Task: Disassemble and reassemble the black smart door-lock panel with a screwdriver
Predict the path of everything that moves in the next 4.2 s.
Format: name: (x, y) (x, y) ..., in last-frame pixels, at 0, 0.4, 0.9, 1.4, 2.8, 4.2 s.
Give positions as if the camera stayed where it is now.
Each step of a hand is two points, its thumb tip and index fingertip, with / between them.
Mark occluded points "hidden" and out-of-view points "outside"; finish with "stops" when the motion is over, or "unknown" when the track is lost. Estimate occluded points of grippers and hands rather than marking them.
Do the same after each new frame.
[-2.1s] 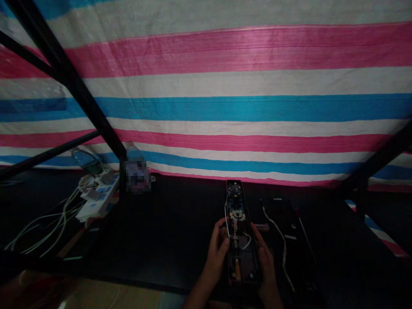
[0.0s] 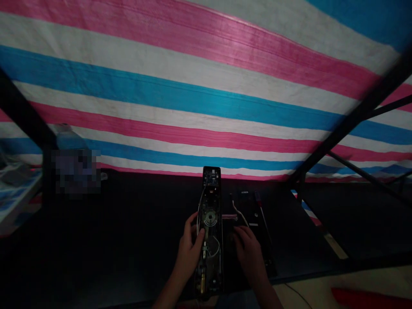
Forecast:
left hand: (202, 228)/(198, 215) (203, 228)/(198, 214) (204, 228)/(198, 216) (203, 229)/(197, 216) (204, 229)/(199, 216) (202, 235)/(206, 225)
right hand: (236, 235)/(231, 229) (209, 219)/(206, 215) (230, 238)/(225, 227) (228, 241)/(226, 234) (212, 224)/(210, 215) (220, 226)/(222, 211)

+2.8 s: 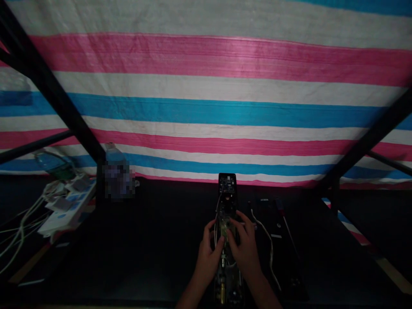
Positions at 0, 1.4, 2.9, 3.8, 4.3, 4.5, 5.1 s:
left hand: (223, 235)/(218, 222) (221, 241)/(224, 230) (224, 245)/(214, 229) stops
right hand: (231, 231)/(229, 222) (238, 233)/(241, 218) (220, 190)/(219, 191) (221, 189)/(219, 191) (221, 190)/(219, 191) (221, 191)/(219, 192) (220, 194)/(218, 193)

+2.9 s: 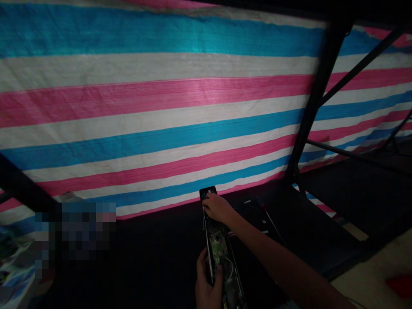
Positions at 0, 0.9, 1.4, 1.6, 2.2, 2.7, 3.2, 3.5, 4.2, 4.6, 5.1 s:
left hand: (218, 262)/(207, 250) (219, 262)/(208, 249) (219, 262)/(209, 251) (219, 262)/(208, 250) (219, 262)/(208, 251) (220, 261)/(209, 250) (219, 262)/(209, 250) (220, 263)/(209, 250) (220, 262)/(209, 251) (216, 260)/(209, 250) (211, 258)/(208, 251)
right hand: (204, 207)/(204, 209) (205, 206)/(204, 208) (205, 207)/(204, 209) (206, 208)/(204, 209) (205, 211)/(203, 211) (205, 206)/(205, 208) (206, 209)/(205, 209) (206, 209)/(204, 209) (207, 209)/(205, 210) (209, 224)/(208, 224) (208, 224)/(208, 224)

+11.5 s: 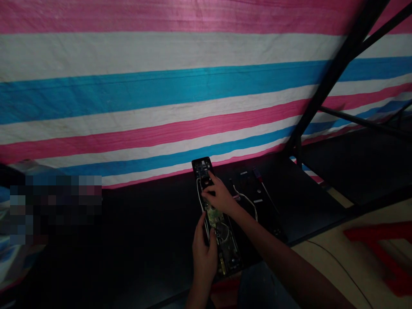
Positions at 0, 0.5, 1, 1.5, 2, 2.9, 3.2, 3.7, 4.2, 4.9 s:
right hand: (203, 195)/(201, 196) (204, 197)/(200, 197) (205, 197)/(201, 196) (205, 195)/(202, 196) (205, 195)/(202, 196) (206, 196)/(203, 197) (205, 196)/(203, 197) (206, 197)/(203, 197) (205, 198)/(202, 194) (206, 197)/(202, 182)

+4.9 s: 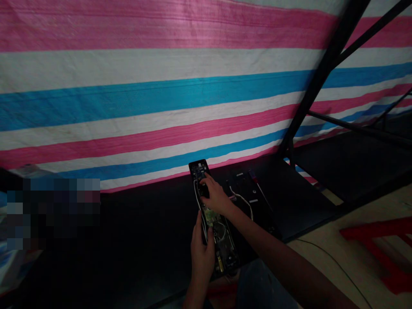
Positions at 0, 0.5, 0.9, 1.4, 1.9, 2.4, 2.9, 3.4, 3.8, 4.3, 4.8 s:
white connector cable: (250, 208) (250, 208) (248, 208) (245, 209) (241, 213) (239, 210) (239, 207) (233, 207) stops
right hand: (203, 198)/(199, 184) (203, 199)/(198, 179) (226, 182)/(223, 175) (218, 171)/(215, 172) (209, 179)/(206, 181) (207, 181)/(205, 182) (208, 178)/(206, 180) (208, 177)/(207, 181) (208, 180)/(205, 181) (208, 180)/(206, 181) (208, 179)/(208, 179)

